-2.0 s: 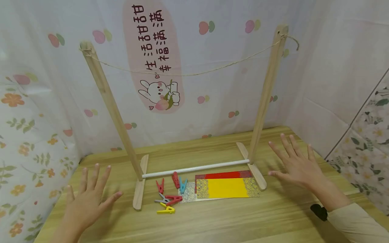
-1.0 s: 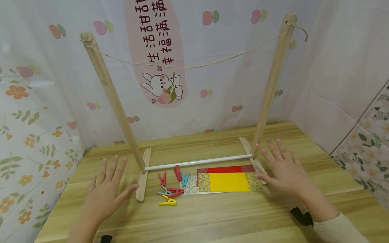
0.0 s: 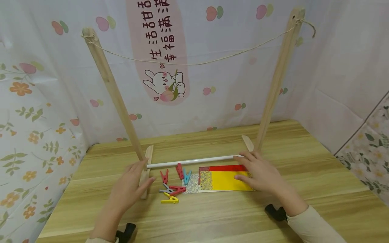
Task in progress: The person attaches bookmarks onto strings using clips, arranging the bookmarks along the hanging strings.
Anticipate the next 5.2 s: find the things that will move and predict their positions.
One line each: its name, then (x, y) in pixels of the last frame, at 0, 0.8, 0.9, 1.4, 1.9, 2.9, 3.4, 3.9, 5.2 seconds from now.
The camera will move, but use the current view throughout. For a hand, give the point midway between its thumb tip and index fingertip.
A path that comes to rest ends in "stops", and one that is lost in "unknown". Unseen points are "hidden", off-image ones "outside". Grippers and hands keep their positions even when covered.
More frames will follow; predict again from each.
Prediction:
yellow bookmark: (230, 181) (230, 181) (230, 181) (229, 181) (229, 182) (230, 181) (230, 181) (232, 180) (242, 153)
red clip: (165, 177) (165, 177) (165, 177) (166, 178) (167, 177) (166, 173) (165, 171) (173, 160) (204, 114)
left hand: (153, 169) (162, 173) (163, 174) (165, 179) (169, 176) (166, 176) (167, 176) (178, 163) (207, 112)
right hand: (237, 168) (223, 178) (222, 179) (223, 183) (223, 183) (222, 179) (222, 178) (225, 175) (242, 143)

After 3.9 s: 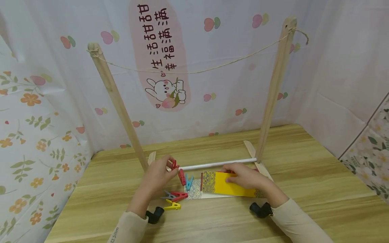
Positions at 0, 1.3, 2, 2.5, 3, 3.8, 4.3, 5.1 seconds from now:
yellow bookmark: (232, 184) (241, 157) (251, 133) (256, 119) (265, 105) (270, 97) (273, 93) (269, 89)
red clip: (174, 165) (202, 119) (218, 99) (224, 79) (239, 53) (263, 32) (268, 38) (276, 44)
left hand: (179, 168) (205, 117) (222, 96) (228, 76) (241, 47) (264, 24) (270, 29) (280, 37)
right hand: (226, 180) (242, 147) (257, 123) (264, 109) (273, 95) (279, 83) (282, 78) (278, 79)

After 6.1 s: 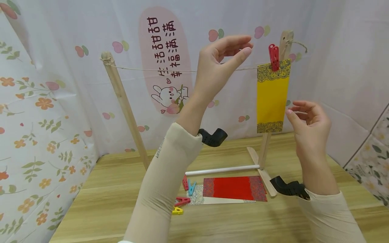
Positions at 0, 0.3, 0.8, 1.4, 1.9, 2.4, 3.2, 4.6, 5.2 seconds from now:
left hand: (252, 45) (244, 61) (218, 90) (185, 120) (176, 150) (177, 169) (187, 180) (187, 183) (189, 179)
right hand: (293, 106) (290, 116) (273, 130) (247, 147) (228, 163) (225, 177) (230, 191) (233, 193) (232, 188)

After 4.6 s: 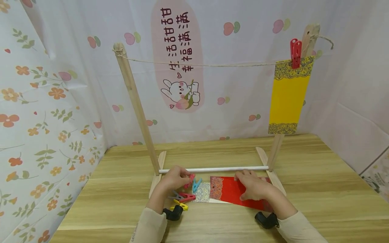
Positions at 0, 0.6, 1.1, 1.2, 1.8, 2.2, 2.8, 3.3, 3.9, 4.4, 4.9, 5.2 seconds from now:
red bookmark: (240, 192) (240, 191) (242, 190) (242, 190) (245, 186) (245, 181) (243, 166) (250, 153) (261, 132) (261, 122) (258, 114) (257, 112)
red bookmark: (237, 196) (238, 195) (240, 194) (240, 194) (241, 191) (239, 190) (241, 187) stops
red clip: (190, 181) (191, 180) (194, 175) (193, 172) (195, 161) (196, 149) (198, 128) (204, 106) (229, 84) (238, 65) (255, 50) (260, 52)
left hand: (194, 180) (196, 177) (198, 169) (197, 168) (198, 156) (198, 144) (201, 123) (207, 101) (233, 78) (244, 58) (261, 41) (267, 41)
right hand: (241, 193) (240, 188) (240, 186) (240, 186) (243, 180) (243, 175) (246, 161) (256, 146) (267, 130) (268, 119) (266, 110) (264, 108)

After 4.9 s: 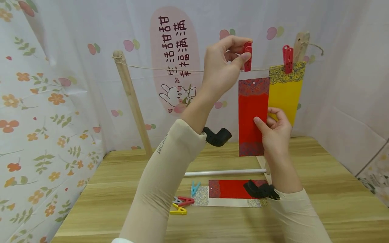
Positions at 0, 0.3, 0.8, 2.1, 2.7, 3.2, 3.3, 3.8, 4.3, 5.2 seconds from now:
red bookmark: (253, 117) (253, 115) (254, 112) (261, 110) (256, 110) stops
red clip: (248, 57) (253, 58) (257, 63) (262, 71) stops
left hand: (254, 47) (260, 48) (264, 51) (265, 61) (257, 63) (251, 81) (246, 87) (223, 115) (198, 141) (182, 185)
right hand: (261, 114) (260, 112) (260, 108) (273, 108) (281, 112) (279, 126) (278, 129) (269, 142) (246, 157) (231, 180)

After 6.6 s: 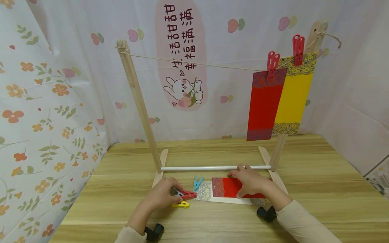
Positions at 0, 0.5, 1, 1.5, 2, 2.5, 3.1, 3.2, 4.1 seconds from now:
red bookmark: (242, 188) (242, 188) (243, 189) (242, 189) (239, 188) (234, 185) (230, 179) (230, 178) (230, 162)
red clip: (188, 195) (185, 192) (184, 192) (184, 191) (183, 183) (183, 172) (181, 155) (182, 153) (190, 126)
left hand: (185, 198) (183, 192) (185, 189) (185, 188) (185, 180) (185, 170) (183, 152) (183, 150) (192, 123)
right hand: (235, 189) (235, 187) (236, 186) (235, 184) (232, 181) (230, 178) (227, 171) (227, 169) (231, 152)

